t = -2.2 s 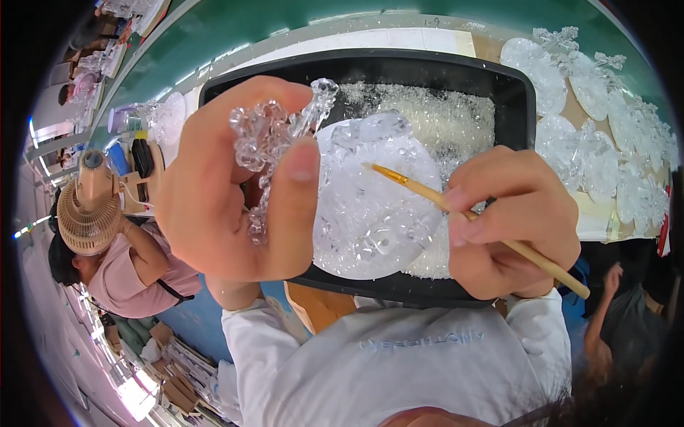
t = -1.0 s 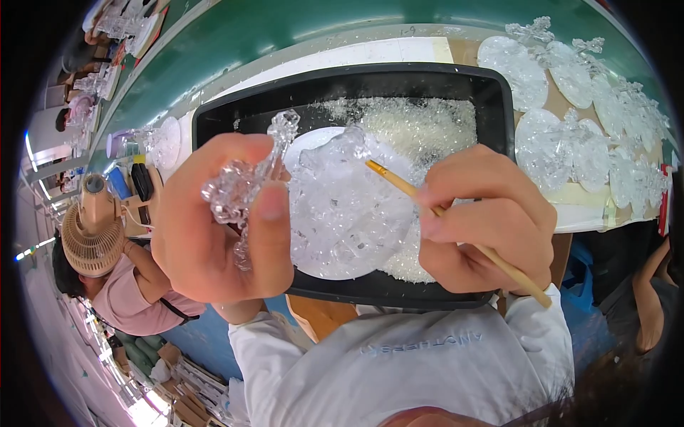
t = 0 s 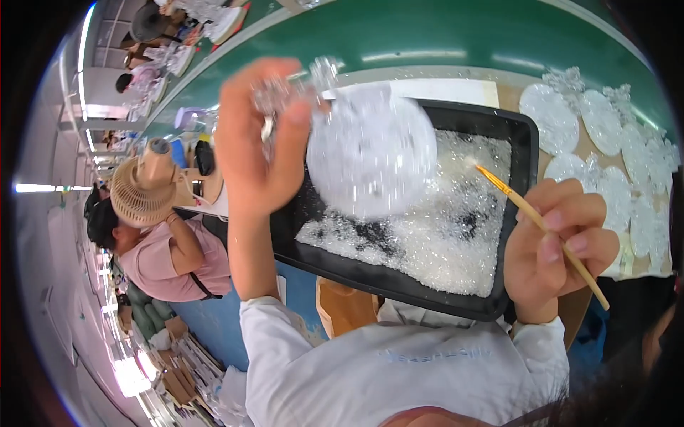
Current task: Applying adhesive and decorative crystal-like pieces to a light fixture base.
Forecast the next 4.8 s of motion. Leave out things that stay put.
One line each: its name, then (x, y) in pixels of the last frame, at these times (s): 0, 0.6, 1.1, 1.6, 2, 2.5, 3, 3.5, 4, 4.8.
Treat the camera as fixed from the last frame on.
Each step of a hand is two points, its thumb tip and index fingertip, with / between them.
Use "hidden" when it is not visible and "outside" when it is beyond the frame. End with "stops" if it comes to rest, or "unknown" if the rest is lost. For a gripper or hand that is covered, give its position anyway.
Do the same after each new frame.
wooden-handled paintbrush: (543, 226) (515, 217) (502, 209) (508, 204) (488, 242) (437, 243) (431, 248) (426, 250) (422, 249) (493, 256)
clear crystal ornament on round base: (358, 144) (423, 35) stops
clear crystal ornament on round base: (228, 128) (228, 128) (223, 133) (241, 75) (366, 171) (363, 171) (356, 174) (357, 171) (367, 164) (383, 151)
left hand: (303, 98)/(283, 65) (313, 28)/(314, 7) (218, 119)/(218, 110) (205, 79)/(208, 90) (338, 124)/(331, 98) (337, 125)/(339, 103) (320, 123)/(321, 105) (325, 127)/(325, 112) (335, 134)/(330, 112) (364, 147)/(361, 127)
right hand: (542, 240)/(566, 240) (499, 207)/(511, 208) (492, 203)/(492, 202) (492, 195)/(500, 184) (480, 243)/(496, 235) (436, 243)/(425, 243) (427, 250)/(420, 244) (421, 249)/(414, 246) (416, 251)/(406, 242) (470, 292)/(489, 273)

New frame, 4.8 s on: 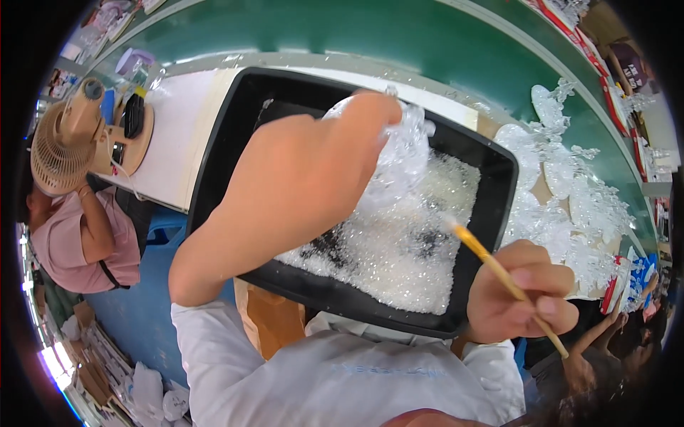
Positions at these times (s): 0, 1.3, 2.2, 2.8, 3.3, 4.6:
wooden-handled paintbrush: (511, 284) (458, 275) (459, 273) (521, 249) (516, 246) (508, 243)
clear crystal ornament on round base: (393, 155) (405, 236) (399, 234) (394, 234) (403, 237) (373, 190)
left hand: (371, 144)/(381, 120) (378, 281)/(403, 302) (382, 286)/(404, 306) (376, 284)/(406, 313) (373, 291)/(413, 316) (344, 132)/(350, 107)
right hand: (485, 317)/(509, 299) (430, 282)/(450, 272) (430, 274)/(442, 261) (534, 281)/(551, 263) (491, 242)/(503, 229) (515, 254)/(535, 233)

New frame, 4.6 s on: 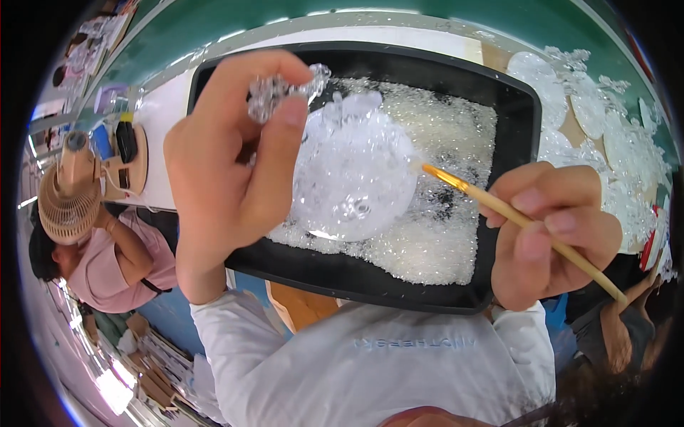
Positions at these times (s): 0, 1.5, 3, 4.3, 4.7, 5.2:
wooden-handled paintbrush: (524, 222) (448, 229) (474, 257) (448, 255) (450, 260) (475, 247)
clear crystal ornament on round base: (342, 165) (346, 192) (351, 179) stops
left hand: (289, 107)/(288, 77) (299, 146)/(299, 108) (293, 166)/(294, 126) (307, 164)/(308, 143) (297, 175)/(297, 149) (292, 177)/(290, 149)
right hand: (534, 239)/(563, 210) (435, 210)/(431, 203) (446, 250)/(448, 251) (424, 245)/(417, 242) (424, 249)/(409, 241) (444, 234)/(438, 230)

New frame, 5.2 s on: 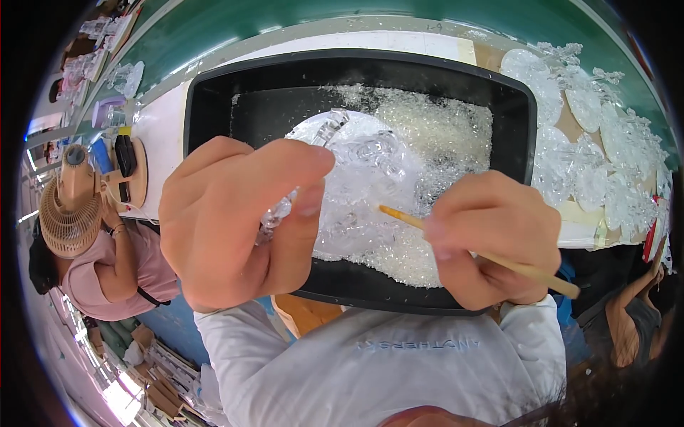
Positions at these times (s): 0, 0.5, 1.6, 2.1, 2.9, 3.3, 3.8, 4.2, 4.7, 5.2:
wooden-handled paintbrush: (478, 250) (467, 271) (477, 236) (468, 261) (476, 271) (520, 255) (527, 278) (503, 295) (490, 290) (501, 295)
clear crystal ornament on round base: (347, 184) (347, 184) (338, 195) (350, 186) (336, 191) (333, 199) (357, 210) (345, 203) (345, 193) (345, 191)
left hand: (293, 185)/(290, 157) (296, 191)/(296, 162) (295, 134)/(305, 106) (294, 189)/(305, 163) (280, 199)/(286, 175) (272, 260)/(270, 244) (298, 289)/(256, 323) (257, 252)/(255, 257) (256, 259)/(224, 221) (249, 252)/(220, 206)
right hand: (445, 237)/(439, 233) (435, 259)/(430, 263) (467, 233)/(479, 227) (453, 251)/(457, 246) (443, 289)/(454, 271) (503, 301)/(541, 291) (506, 313)/(530, 298) (501, 337)/(519, 319) (473, 340)/(489, 306) (479, 337)/(492, 304)

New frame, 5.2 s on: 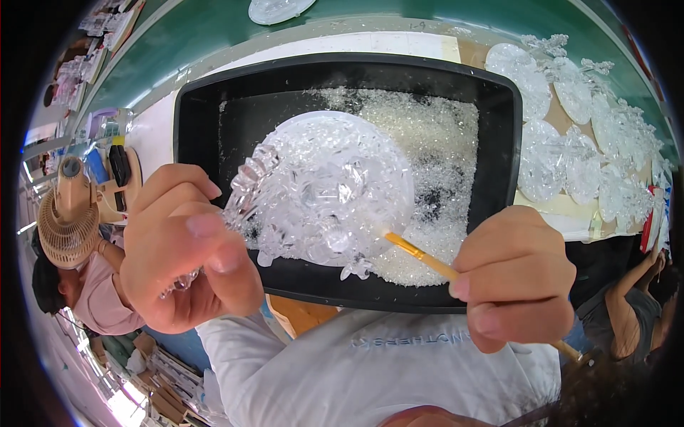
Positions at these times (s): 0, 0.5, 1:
wooden-handled paintbrush: (481, 294) (489, 284) (508, 299)
left hand: (233, 257)/(205, 216) (216, 234)/(190, 219) (210, 296)/(163, 287)
right hand: (459, 336)/(472, 303) (476, 326)/(496, 299) (508, 342)/(514, 327)

